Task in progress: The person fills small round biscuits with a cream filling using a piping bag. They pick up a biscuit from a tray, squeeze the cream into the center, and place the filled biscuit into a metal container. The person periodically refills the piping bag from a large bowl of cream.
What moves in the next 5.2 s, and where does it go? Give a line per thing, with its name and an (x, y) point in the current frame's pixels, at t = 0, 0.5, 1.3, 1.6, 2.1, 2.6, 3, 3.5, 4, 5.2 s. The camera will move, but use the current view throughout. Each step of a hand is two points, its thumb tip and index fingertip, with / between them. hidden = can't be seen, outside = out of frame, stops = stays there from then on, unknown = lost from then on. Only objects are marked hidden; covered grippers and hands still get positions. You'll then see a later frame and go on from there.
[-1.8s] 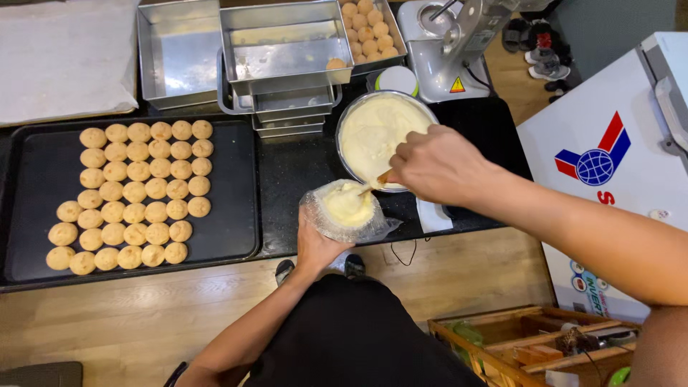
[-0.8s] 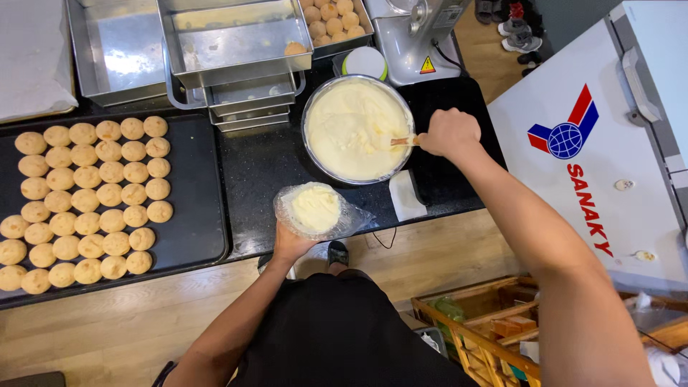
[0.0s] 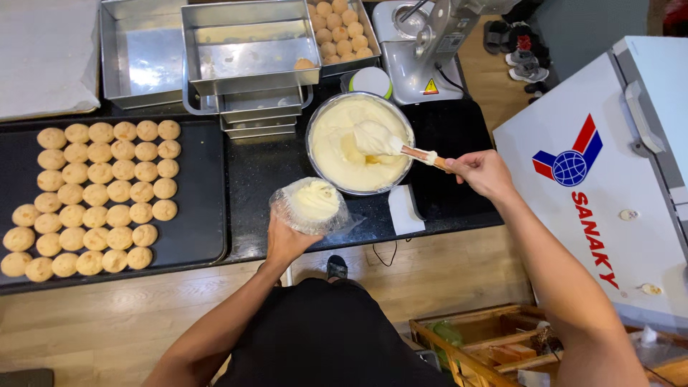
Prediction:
wooden-handled spatula: (419, 155) (388, 190) (413, 169) stops
clear piping bag of cream: (314, 203) (320, 204) (315, 218) (314, 218) (315, 224) (302, 217) (305, 214) (327, 198) (335, 64) (356, 82)
left hand: (323, 233)/(301, 197) (329, 234)/(307, 197) (331, 245)/(310, 213) (281, 245)/(282, 227) (270, 211)/(280, 217) (251, 219)/(249, 220) (291, 246)/(291, 192) (291, 193)/(293, 190) outside/(311, 5) (391, 50)/(367, 1)
right hand: (447, 162)/(452, 172) (405, 193)/(408, 180) (439, 166)/(451, 165) (436, 205)/(405, 220) (363, 218)/(358, 217) (375, 212)/(378, 213) (372, 202)/(377, 205) (404, 183)/(408, 182) (367, 48)/(361, 32) (360, 64)/(358, 72)

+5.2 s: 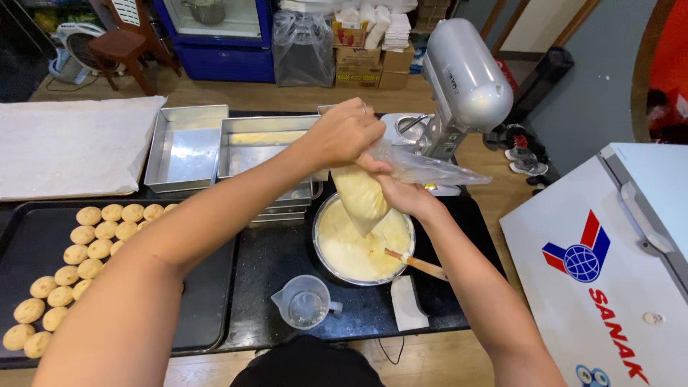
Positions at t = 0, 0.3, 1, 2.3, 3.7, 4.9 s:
clear piping bag of cream: (362, 191) (358, 200) (391, 211) (414, 247) (429, 245) (419, 245)
small round golden biscuit: (173, 291) (173, 291) (173, 291) (173, 291) (190, 283) (299, 218)
left hand: (390, 175)/(372, 139) (408, 182)/(399, 163) (391, 239)/(374, 192) (359, 222)/(357, 203) (196, 282)/(181, 279) (292, 221)/(292, 209)
right hand: (367, 175)/(365, 179) (361, 173)/(350, 174) (425, 183)/(400, 166) (468, 232)/(447, 253) (461, 243)/(452, 240) (469, 240)/(460, 244)

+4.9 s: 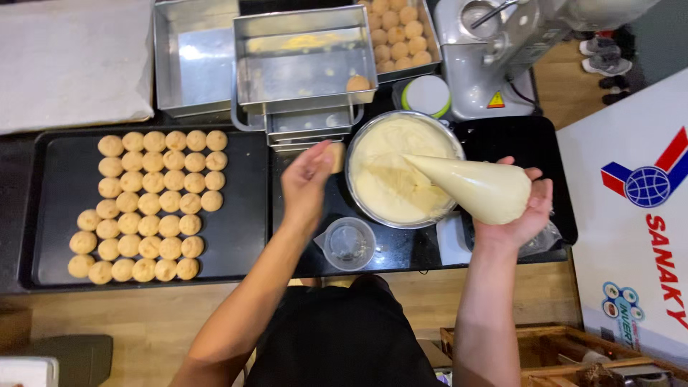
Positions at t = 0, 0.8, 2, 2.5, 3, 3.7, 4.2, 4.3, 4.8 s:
clear piping bag of cream: (480, 187) (474, 194) (468, 194) (463, 188) (455, 190) (447, 189) stops
small round golden biscuit: (335, 158) (400, 169) (393, 174) (388, 172) (381, 178) (375, 180) stops
left hand: (327, 162)/(326, 146) (394, 178)/(393, 150) (391, 181)/(391, 157) (384, 180)/(384, 156) (374, 178)/(378, 162) (371, 181)/(375, 166) (376, 186)/(375, 163) (375, 186)/(376, 166) (370, 183)/(375, 167)
right hand: (548, 182)/(537, 190) (549, 179)/(531, 209) (541, 176)/(525, 204) (538, 177)/(518, 198) (521, 177)/(505, 197) (513, 176)/(498, 194) stops

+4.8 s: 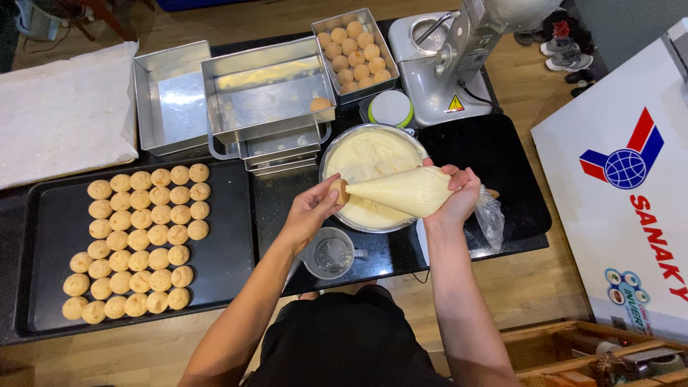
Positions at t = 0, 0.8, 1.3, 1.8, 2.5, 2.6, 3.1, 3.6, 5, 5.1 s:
clear piping bag of cream: (411, 190) (445, 195) (467, 200) (463, 185) (390, 188) (378, 191) (375, 192) (378, 195) (387, 196) (387, 199)
small round golden biscuit: (339, 191) (313, 148) (323, 108) stops
small round golden biscuit: (198, 229) (198, 229) (198, 229) (198, 229) (210, 230) (236, 218) (278, 200) (294, 202) (310, 203) (312, 203)
left hand: (334, 192)/(340, 177) (304, 146)/(308, 131) (317, 85)/(308, 77) (189, 217)/(184, 217) (212, 229)/(206, 223) (235, 219)/(233, 212) (272, 205)/(281, 184) (292, 210)/(297, 187) (305, 207)/(313, 190) (307, 206)/(315, 190)
right hand: (469, 171)/(457, 189) (508, 180)/(495, 200) (522, 195)/(519, 212) (506, 173)/(505, 187) (432, 171)/(426, 168) (421, 168)/(417, 169) (432, 157)/(426, 187) (438, 150)/(432, 184) (452, 155)/(440, 184) (450, 156)/(440, 186)

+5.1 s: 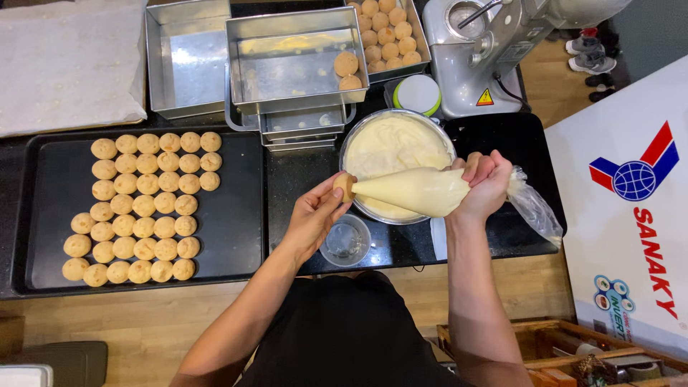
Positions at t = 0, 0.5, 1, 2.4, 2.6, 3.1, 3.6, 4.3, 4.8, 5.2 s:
clear piping bag of cream: (423, 190) (425, 183) (480, 181) (452, 179) (450, 180) (434, 175) (403, 177) (413, 180) stops
small round golden biscuit: (344, 187) (347, 188) (338, 123) (347, 65) stops
small round golden biscuit: (210, 181) (210, 181) (210, 181) (209, 185) (210, 186) (214, 189) (303, 180) (328, 181) stops
left hand: (339, 190)/(346, 173) (342, 188)/(349, 175) (332, 124)/(336, 109) (212, 186)/(201, 178) (215, 185)/(198, 179) (214, 191)/(204, 183) (287, 184)/(292, 168) (320, 192)/(323, 167) (322, 193)/(326, 169) (324, 192)/(328, 169)
right hand: (498, 153)/(483, 183) (502, 154)/(484, 178) (562, 170)/(547, 188) (500, 164)/(498, 168) (498, 166)/(497, 173) (484, 167)/(484, 169) (463, 150)/(460, 167) (490, 136)/(476, 171) (490, 136)/(475, 170) (483, 133)/(472, 169)

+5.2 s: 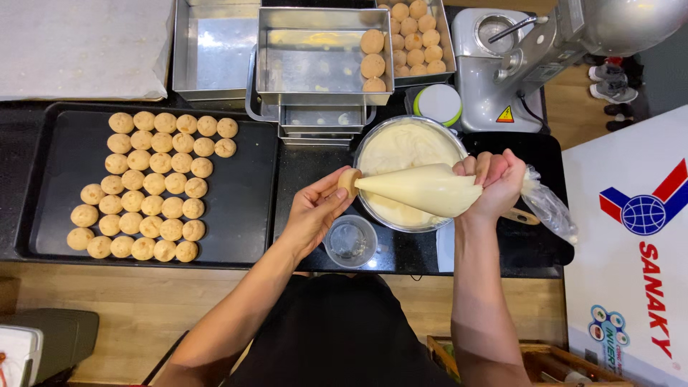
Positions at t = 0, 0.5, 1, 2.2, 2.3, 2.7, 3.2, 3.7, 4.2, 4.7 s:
clear piping bag of cream: (430, 189) (433, 187) (437, 189) (475, 206) (477, 207) (481, 213) (498, 212) (491, 200) (472, 201) (436, 190)
small round golden biscuit: (348, 183) (350, 182) (357, 185) (350, 164) (347, 169) (359, 67) (352, 88) stops
small round golden biscuit: (225, 147) (225, 147) (225, 147) (225, 147) (225, 147) (225, 147) (226, 149) (227, 151) (258, 150) (351, 173)
left hand: (343, 190)/(349, 168) (345, 190)/(351, 169) (354, 184)/(362, 173) (357, 166)/(353, 158) (353, 163)/(351, 158) (368, 75)/(364, 63) (300, 66)/(299, 60) (227, 149)/(225, 140) (254, 145)/(250, 138) (343, 172)/(356, 158)
right hand: (511, 151)/(495, 187) (513, 157)/(496, 186) (510, 168)/(498, 189) (556, 205)/(541, 222) (558, 207)/(544, 223) (561, 214)/(546, 231) (561, 217)/(554, 229) (544, 203)/(546, 205) (534, 199)/(530, 206) (510, 179)/(501, 199)

